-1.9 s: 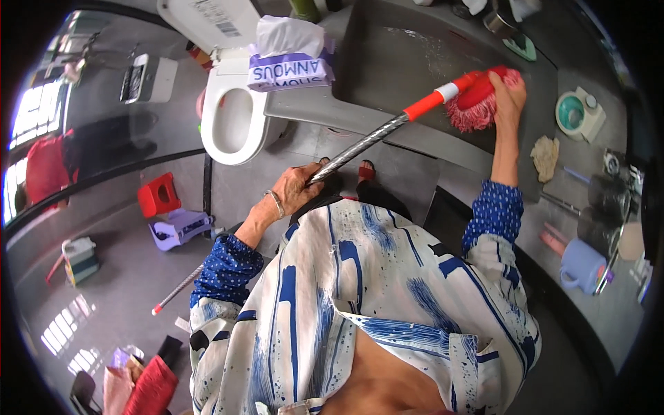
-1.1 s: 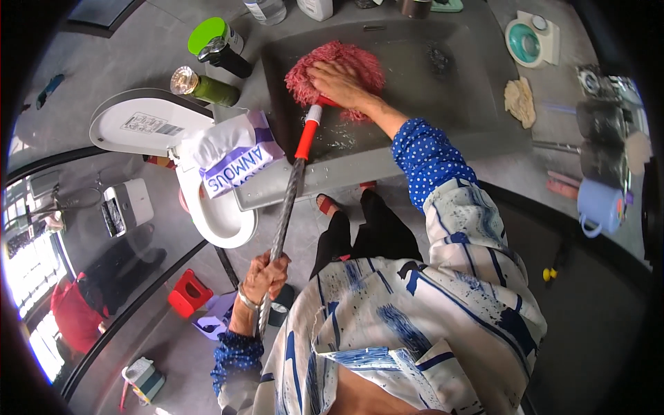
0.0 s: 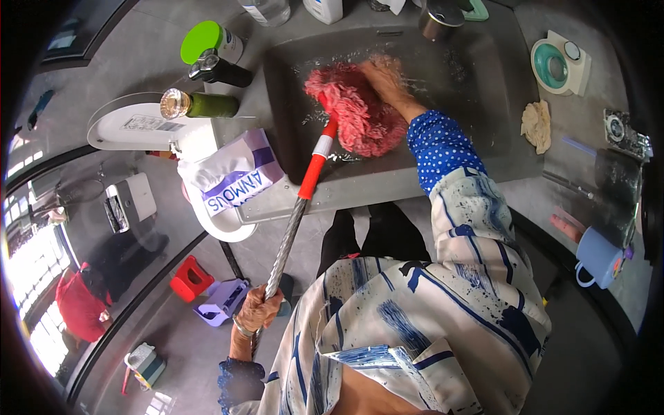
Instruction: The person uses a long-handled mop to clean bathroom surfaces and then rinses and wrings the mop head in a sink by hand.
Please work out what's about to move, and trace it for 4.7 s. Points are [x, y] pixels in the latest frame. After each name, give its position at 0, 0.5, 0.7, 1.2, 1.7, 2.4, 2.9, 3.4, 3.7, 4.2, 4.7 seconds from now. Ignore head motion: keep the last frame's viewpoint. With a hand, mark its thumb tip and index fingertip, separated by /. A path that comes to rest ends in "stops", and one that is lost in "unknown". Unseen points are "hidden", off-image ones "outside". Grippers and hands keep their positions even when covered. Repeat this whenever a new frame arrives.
long-handled mop with red head: [312, 175] [305, 172] [312, 167] [317, 166] [315, 169] [314, 168] [309, 171] [312, 170] [310, 174] [306, 169] [308, 161]
right hand: [369, 71]/[370, 66] [363, 73]/[355, 63] [323, 100]/[314, 91] [350, 96]/[349, 82] [320, 93]/[315, 84] [337, 74]/[334, 67] [353, 81]/[350, 68] [337, 78]/[328, 72] [357, 81]/[356, 70] [381, 82]/[382, 68] [374, 83]/[370, 76]

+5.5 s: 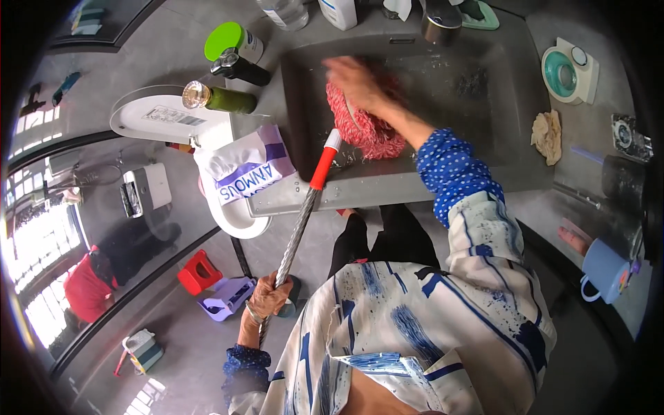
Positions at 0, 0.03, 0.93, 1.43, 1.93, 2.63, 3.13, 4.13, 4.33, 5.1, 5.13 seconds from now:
long-handled mop with red head: [324, 167] [320, 169] [322, 171] [328, 164] [340, 156] [340, 158] [329, 160] [337, 147] stops
left hand: [290, 287]/[289, 291] [290, 286]/[288, 290] [290, 290]/[288, 294] [296, 290]/[299, 292] [307, 280]/[315, 282] [305, 284]/[309, 285] [292, 274]/[295, 274] [285, 261]/[290, 263] [284, 260]/[288, 263] [295, 259]/[295, 262] [294, 260]/[295, 264]
right hand: [348, 75]/[345, 66] [337, 79]/[332, 69] [387, 78]/[387, 74] [383, 87]/[381, 73] [409, 109]/[406, 103] [378, 77]/[375, 70] [401, 85]/[397, 77] [393, 101]/[391, 87] [398, 82]/[398, 77] [346, 99]/[337, 85] [355, 108]/[339, 94]

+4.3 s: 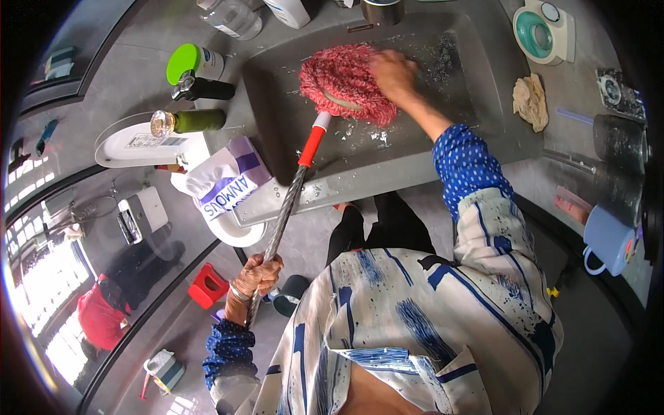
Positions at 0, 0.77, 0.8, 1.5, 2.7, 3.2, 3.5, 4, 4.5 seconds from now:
long-handled mop with red head: [311, 146] [314, 144] [314, 145] [316, 146] [316, 148] [311, 164] [302, 172] [309, 172] [308, 174]
left hand: [276, 266]/[281, 268] [285, 264]/[287, 267] [284, 265]/[287, 268] [283, 269]/[290, 271] [273, 240]/[269, 236] [274, 248]/[266, 250] [268, 251]/[260, 253] [268, 258]/[262, 259] [270, 259]/[263, 260]
right hand: [365, 70]/[364, 65] [313, 97]/[303, 85] [324, 105]/[306, 93] [363, 82]/[358, 74] [384, 85]/[388, 80] [389, 92]/[396, 80] [317, 97]/[310, 81] [346, 86]/[339, 92] [353, 65]/[356, 68]

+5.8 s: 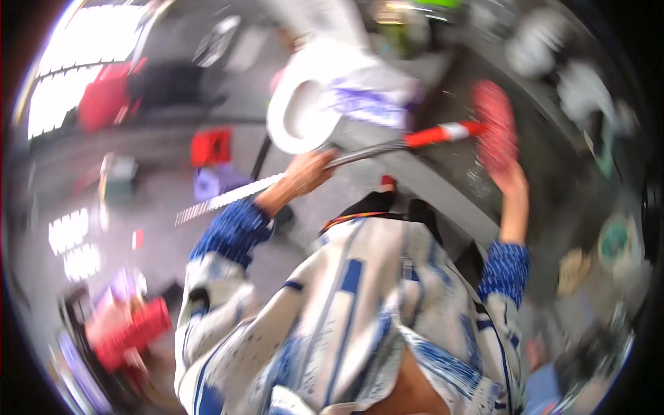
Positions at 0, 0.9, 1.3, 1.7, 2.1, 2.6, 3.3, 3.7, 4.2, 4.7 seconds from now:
long-handled mop with red head: [425, 137] [439, 139] [434, 144] [425, 153] [424, 147] [429, 144] [482, 131] [476, 135] [480, 120] [480, 111]
left hand: [332, 173]/[328, 167] [355, 175]/[350, 167] [357, 167]/[361, 154] [490, 96]/[471, 101] [486, 100]/[483, 98] [486, 107]/[485, 102] [494, 109]/[496, 101] [478, 122]/[481, 115] [475, 96]/[471, 93] [479, 102]/[475, 95]
right hand: [505, 152]/[497, 145] [520, 152]/[516, 143] [520, 157]/[521, 145] [509, 154]/[510, 143] [534, 160]/[530, 161] [498, 89]/[494, 90] [513, 97]/[515, 96] [508, 104]/[503, 110] [515, 129]/[507, 126] [512, 126]/[515, 135]

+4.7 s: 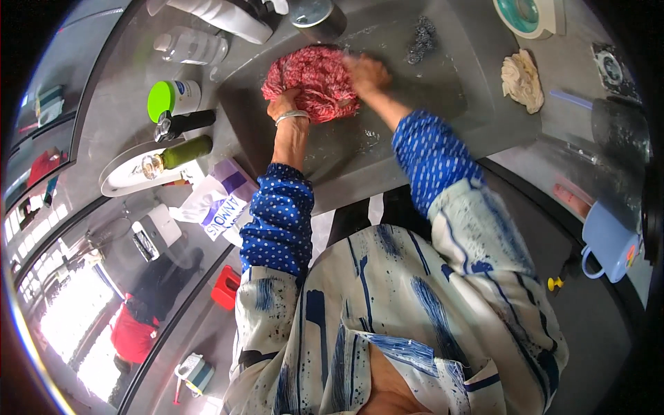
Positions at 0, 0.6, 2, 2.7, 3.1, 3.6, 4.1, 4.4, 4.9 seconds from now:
long-handled mop with red head: [313, 88] [316, 85] [299, 139] [322, 108] [323, 112] [314, 166] [318, 180] [319, 143] [301, 129]
left hand: [303, 84]/[294, 83] [304, 81]/[301, 80] [294, 69]/[303, 69] [322, 115]/[320, 115] [328, 123]/[328, 121] [335, 129]/[333, 132] [339, 148]/[339, 147] [331, 160]/[322, 156] [315, 140]/[309, 140]
right hand: [353, 58]/[368, 58] [335, 72]/[340, 59] [404, 90]/[397, 85] [330, 69]/[328, 54] [377, 50]/[382, 46] [325, 98]/[302, 82] [381, 58]/[383, 59] [383, 63]/[380, 56] [361, 101]/[377, 81]

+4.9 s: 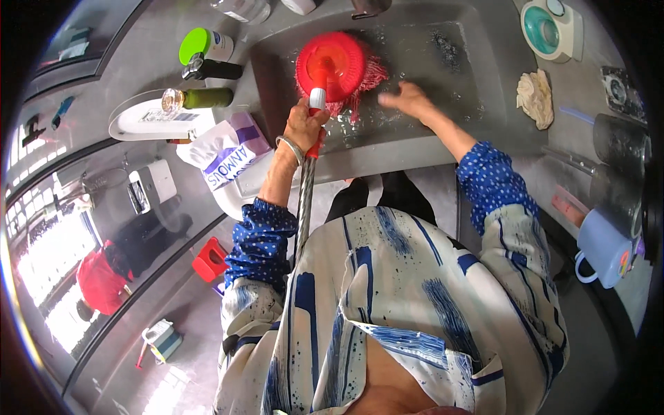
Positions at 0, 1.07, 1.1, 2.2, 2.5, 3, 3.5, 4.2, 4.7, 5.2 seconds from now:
long-handled mop with red head: [316, 102] [322, 138] [324, 139] [323, 184] [323, 177] [309, 177] [300, 173] [299, 181] [300, 186] [307, 185]
left hand: [328, 113]/[323, 114] [329, 152]/[329, 144] [329, 156]/[329, 147] [359, 121]/[345, 100] [365, 92]/[354, 88] [339, 90]/[344, 96] [325, 80]/[331, 89] [323, 90]/[329, 98] [326, 94]/[334, 100] [333, 93]/[339, 101]
right hand: [377, 88]/[394, 75] [343, 33]/[327, 49] [341, 32]/[325, 51] [399, 70]/[375, 82] [384, 64]/[369, 74] [404, 55]/[392, 62] [362, 55]/[347, 66] [344, 66]/[342, 77] [372, 33]/[338, 45] [362, 38]/[335, 41]

